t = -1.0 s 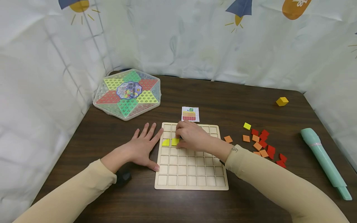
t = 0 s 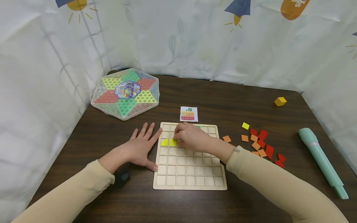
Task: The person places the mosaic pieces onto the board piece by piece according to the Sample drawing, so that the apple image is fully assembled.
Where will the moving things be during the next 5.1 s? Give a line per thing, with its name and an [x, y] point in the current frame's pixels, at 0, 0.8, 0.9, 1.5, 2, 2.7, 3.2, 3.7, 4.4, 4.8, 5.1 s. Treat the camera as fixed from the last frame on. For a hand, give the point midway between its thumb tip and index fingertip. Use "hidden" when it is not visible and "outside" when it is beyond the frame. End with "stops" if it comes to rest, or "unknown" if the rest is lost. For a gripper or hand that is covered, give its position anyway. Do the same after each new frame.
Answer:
yellow quarter-circle tile: [233, 157] [233, 157] [233, 157] [233, 156] [234, 156] [233, 154] [193, 145] [182, 142] stops
right hand: [171, 144] [230, 156] [231, 159] [228, 160] [230, 160] [228, 157] [189, 149] [177, 146] stops

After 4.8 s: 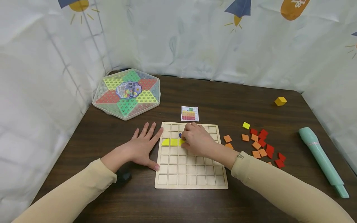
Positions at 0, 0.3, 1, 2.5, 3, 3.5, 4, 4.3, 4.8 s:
yellow quarter-circle tile: [257, 180] [257, 180] [257, 180] [257, 180] [257, 180] [257, 180] [256, 180] [255, 180] [248, 170]
right hand: [177, 145] [178, 144] [197, 142] [256, 167] [257, 166] [256, 175] [252, 186] [250, 186] [242, 174]

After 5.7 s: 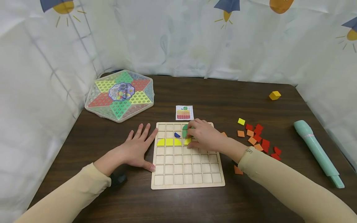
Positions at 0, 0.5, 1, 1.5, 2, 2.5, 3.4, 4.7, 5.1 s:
yellow square tile: [242, 121] [242, 121] [242, 121] [242, 121] [242, 121] [241, 122] [222, 128] [194, 141] [194, 141]
right hand: [183, 145] [181, 145] [187, 141] [231, 145] [243, 131] [239, 125] [220, 130] [192, 144] [205, 139]

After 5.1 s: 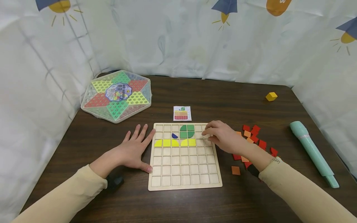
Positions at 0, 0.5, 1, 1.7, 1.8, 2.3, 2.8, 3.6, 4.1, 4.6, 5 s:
yellow quarter-circle tile: [252, 160] [252, 160] [252, 159] [252, 157] [251, 156] [251, 157] [250, 156] [211, 144] [201, 142] stops
right hand: [203, 139] [245, 156] [249, 162] [248, 161] [248, 161] [248, 161] [247, 161] [207, 147] [197, 145] [196, 147] [200, 145]

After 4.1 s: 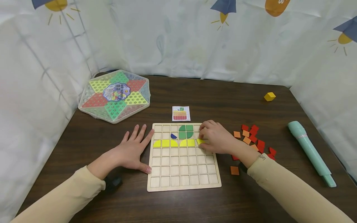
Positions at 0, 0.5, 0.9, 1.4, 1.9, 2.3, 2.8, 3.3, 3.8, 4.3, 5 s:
orange square tile: [235, 170] [235, 170] [235, 170] [235, 170] [235, 170] [235, 170] [235, 170] [232, 164] [215, 151] [201, 150] [200, 150]
right hand: [196, 145] [195, 147] [199, 145] [206, 144] [228, 154] [233, 170] [232, 175] [230, 167] [213, 155] [199, 154] [197, 155]

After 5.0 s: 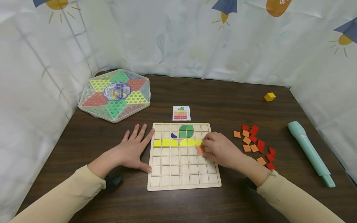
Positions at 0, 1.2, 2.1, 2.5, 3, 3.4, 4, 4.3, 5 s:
orange square tile: hidden [243, 157] [243, 156] [240, 155] [212, 155] [202, 158] stops
right hand: [197, 154] [242, 162] [239, 159] [237, 158] [209, 158] [199, 161] [197, 162] [204, 155] [217, 138]

